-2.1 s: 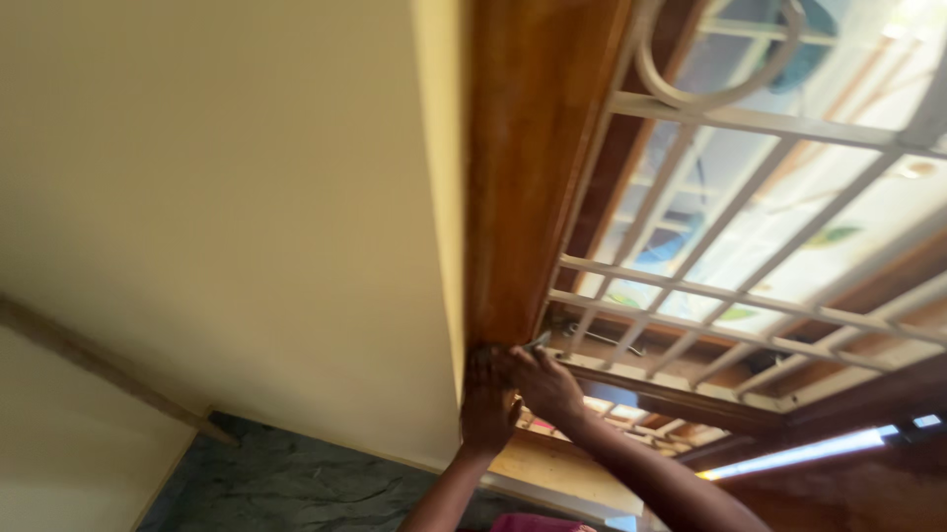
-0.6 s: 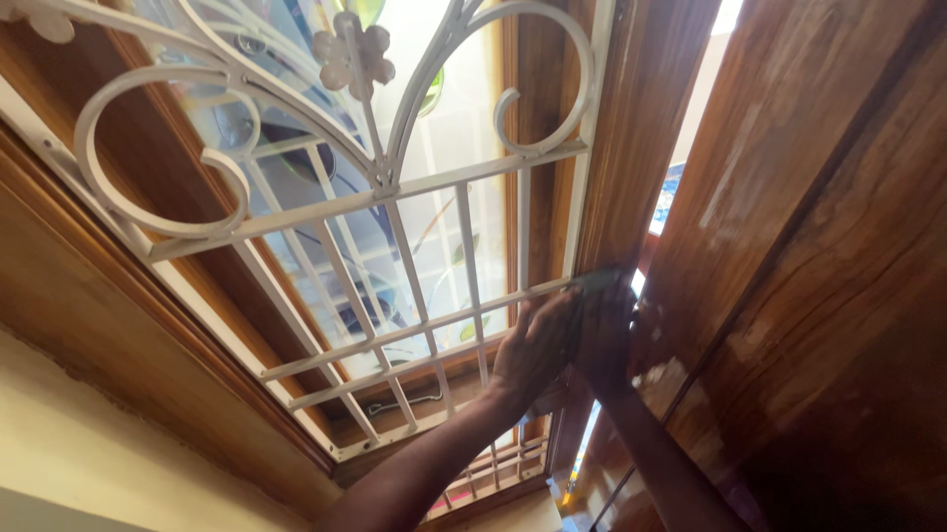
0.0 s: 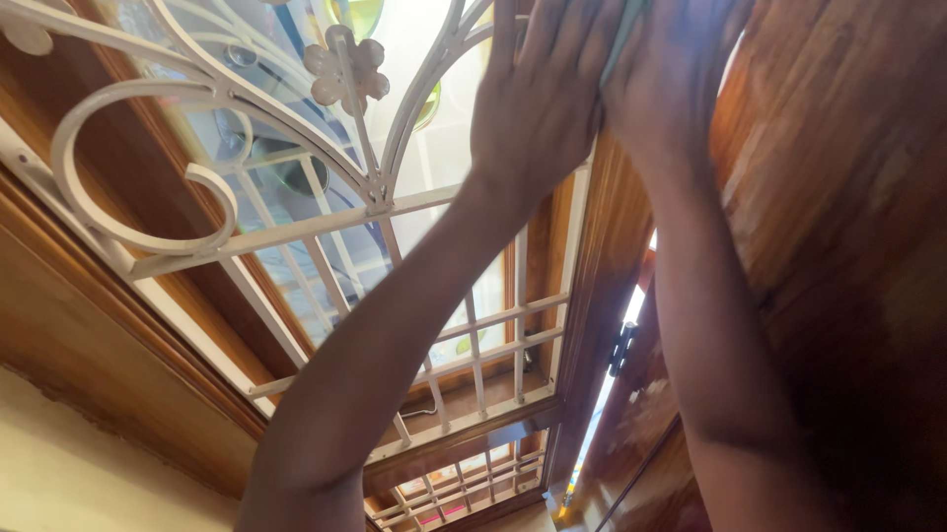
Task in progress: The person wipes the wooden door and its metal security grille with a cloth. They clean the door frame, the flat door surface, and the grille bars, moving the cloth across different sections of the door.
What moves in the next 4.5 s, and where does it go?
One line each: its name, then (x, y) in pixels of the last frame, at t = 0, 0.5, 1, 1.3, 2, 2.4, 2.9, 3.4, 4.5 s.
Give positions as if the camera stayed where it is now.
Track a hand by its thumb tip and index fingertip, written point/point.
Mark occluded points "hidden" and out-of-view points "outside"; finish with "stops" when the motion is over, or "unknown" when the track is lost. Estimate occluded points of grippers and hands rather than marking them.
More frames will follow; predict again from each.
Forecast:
grey-green cloth: (627, 37) (580, 73) (557, 303) (563, 364) (423, 509) outside (482, 481) (426, 521) (480, 516)
left hand: (591, 88)/outside (591, 154)/(600, 97) (546, 349)/(547, 316) (556, 404)/(554, 392) outside outside outside/(447, 503) (425, 525)/(426, 501) outside/(407, 531)
right hand: (628, 20)/outside (575, 124)/(663, 74) (551, 305)/(591, 285) (565, 375)/(592, 359) outside/(442, 489) outside (526, 491)/(510, 470) (557, 475)/(569, 488) (538, 488)/(541, 488)

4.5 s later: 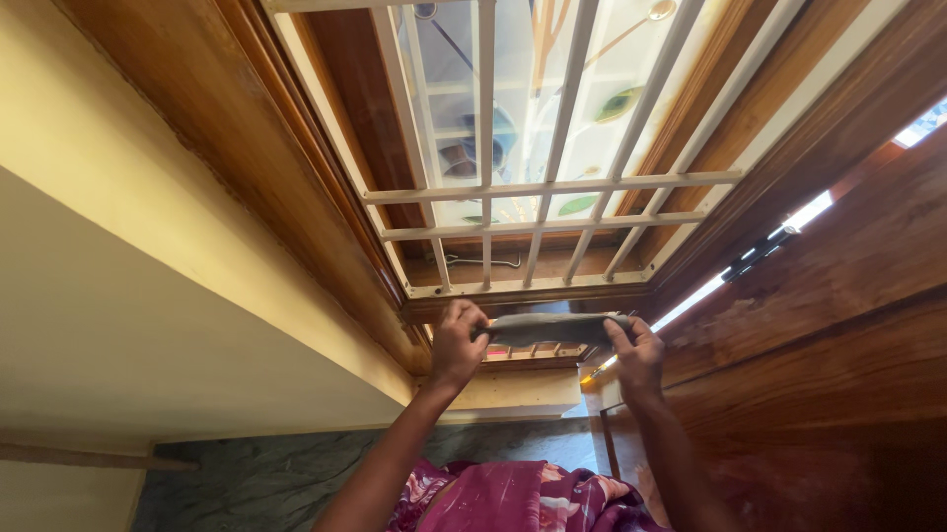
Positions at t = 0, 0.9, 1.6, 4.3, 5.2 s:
grey-green cloth: (550, 328) (583, 327) (387, 308) outside (365, 331)
left hand: (487, 331)/(486, 320) (525, 318)/(522, 318) (384, 326)/(374, 312) outside (399, 377)/(360, 342)
right hand: (608, 323)/(608, 324) (649, 315)/(657, 312) (404, 335)/(394, 319) outside (367, 348)/(336, 333)

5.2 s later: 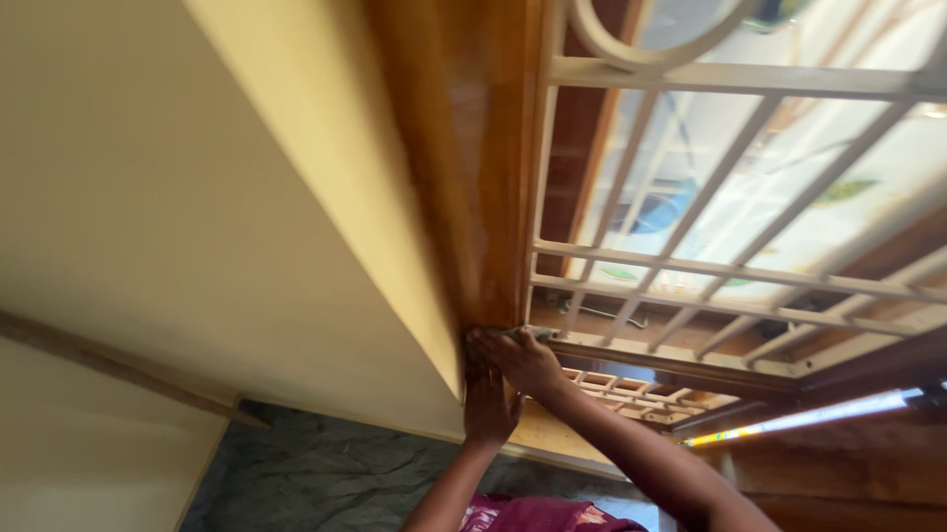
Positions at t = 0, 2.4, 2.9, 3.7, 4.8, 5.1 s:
grey-green cloth: (500, 338) outside outside outside hidden outside
polished wooden door: (843, 473) (843, 473) (843, 473) (843, 473) hidden outside
left hand: (524, 391)/(494, 348) outside outside outside unknown

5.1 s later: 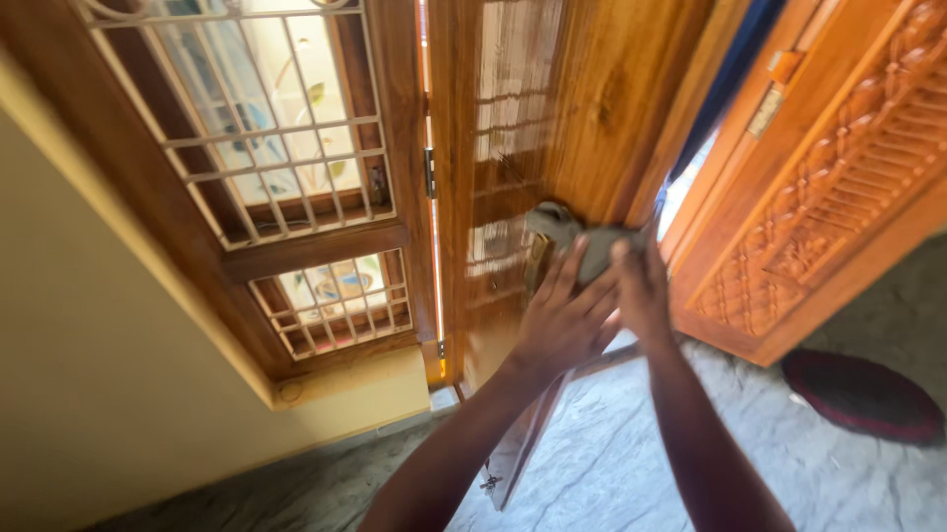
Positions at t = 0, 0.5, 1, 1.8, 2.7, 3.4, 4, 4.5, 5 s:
grey-green cloth: (589, 247) (502, 285) (481, 354) (417, 319) (435, 322) (648, 160) (586, 8) (459, 29) outside
polished wooden door: (562, 192) (489, 197) (408, 136) (395, 128) (428, 130) (569, 88) (598, 65) (545, 35) outside
left hand: (623, 319)/(625, 275) (542, 342)/(539, 306) (498, 338)/(467, 317) (466, 306)/(439, 299) (485, 312)/(471, 307) (674, 202)/(684, 174) (618, 40)/outside (479, 26)/(464, 4) outside
right hand: (621, 247)/(641, 220) (556, 311)/(565, 253) (522, 130)/(496, 142) (461, 88)/(442, 102) (467, 75)/(456, 85) (711, 46)/(700, 26) outside outside unknown

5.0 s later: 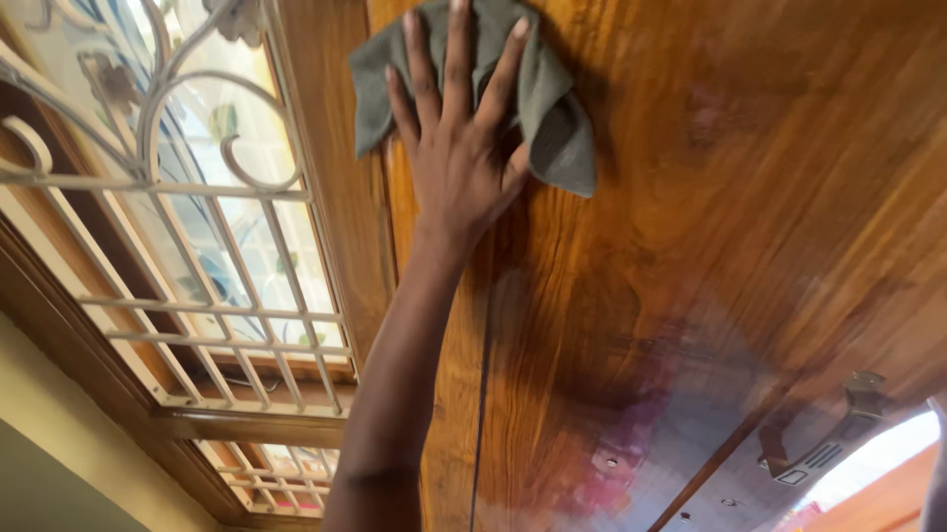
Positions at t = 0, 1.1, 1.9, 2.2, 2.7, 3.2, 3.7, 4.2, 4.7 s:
grey-green cloth: (481, 81) (892, 312) (917, 249) (828, 161) (461, 32) (392, 316) (407, 371) (552, 439) (576, 502)
polished wooden door: (666, 251) (619, 272) (596, 290) (629, 282) (607, 262) (587, 314) stops
left hand: (564, 143)/(525, 32) outside (926, 336)/outside (852, 270)/(888, 160) (422, 116)/(440, 52) (379, 357)/(362, 321) (369, 374)/(345, 349) (483, 495)/(476, 428) (479, 485)/(485, 469)

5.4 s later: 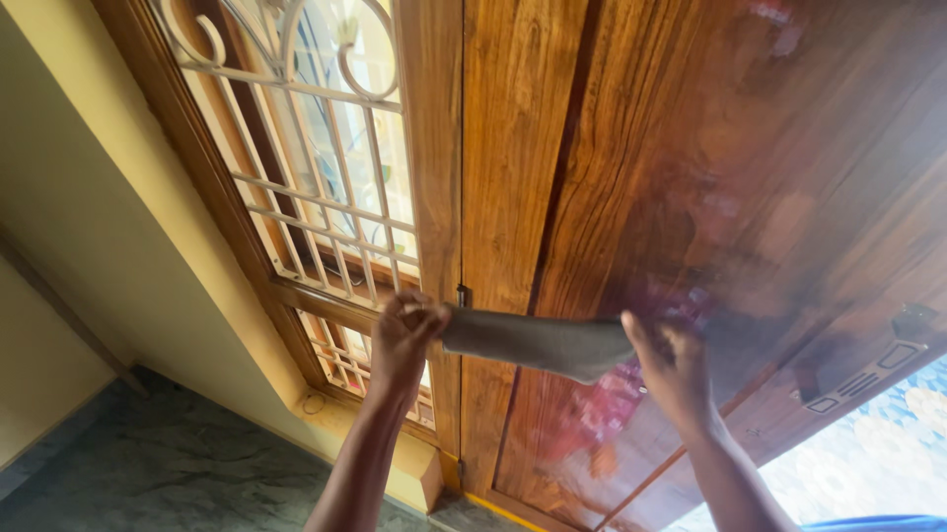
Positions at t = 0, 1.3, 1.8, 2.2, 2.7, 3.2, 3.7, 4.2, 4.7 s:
grey-green cloth: (536, 343) (510, 250) (537, 339) (651, 73) (682, 127) (597, 381) (800, 172) outside (772, 319)
left hand: (441, 313)/(433, 303) (490, 247)/(467, 210) (531, 352)/(514, 314) (625, 98)/(598, 21) (653, 159)/(631, 96) (583, 387)/(580, 359) (728, 169)/(728, 130) outside (736, 348)/(766, 316)
right hand: (628, 322)/(630, 339) (501, 273)/(512, 241) (544, 352)/(548, 330) (638, 102)/(685, 45) (671, 162)/(714, 100) (599, 395)/(616, 369) (798, 210)/(871, 158) outside (767, 335)/(844, 322)

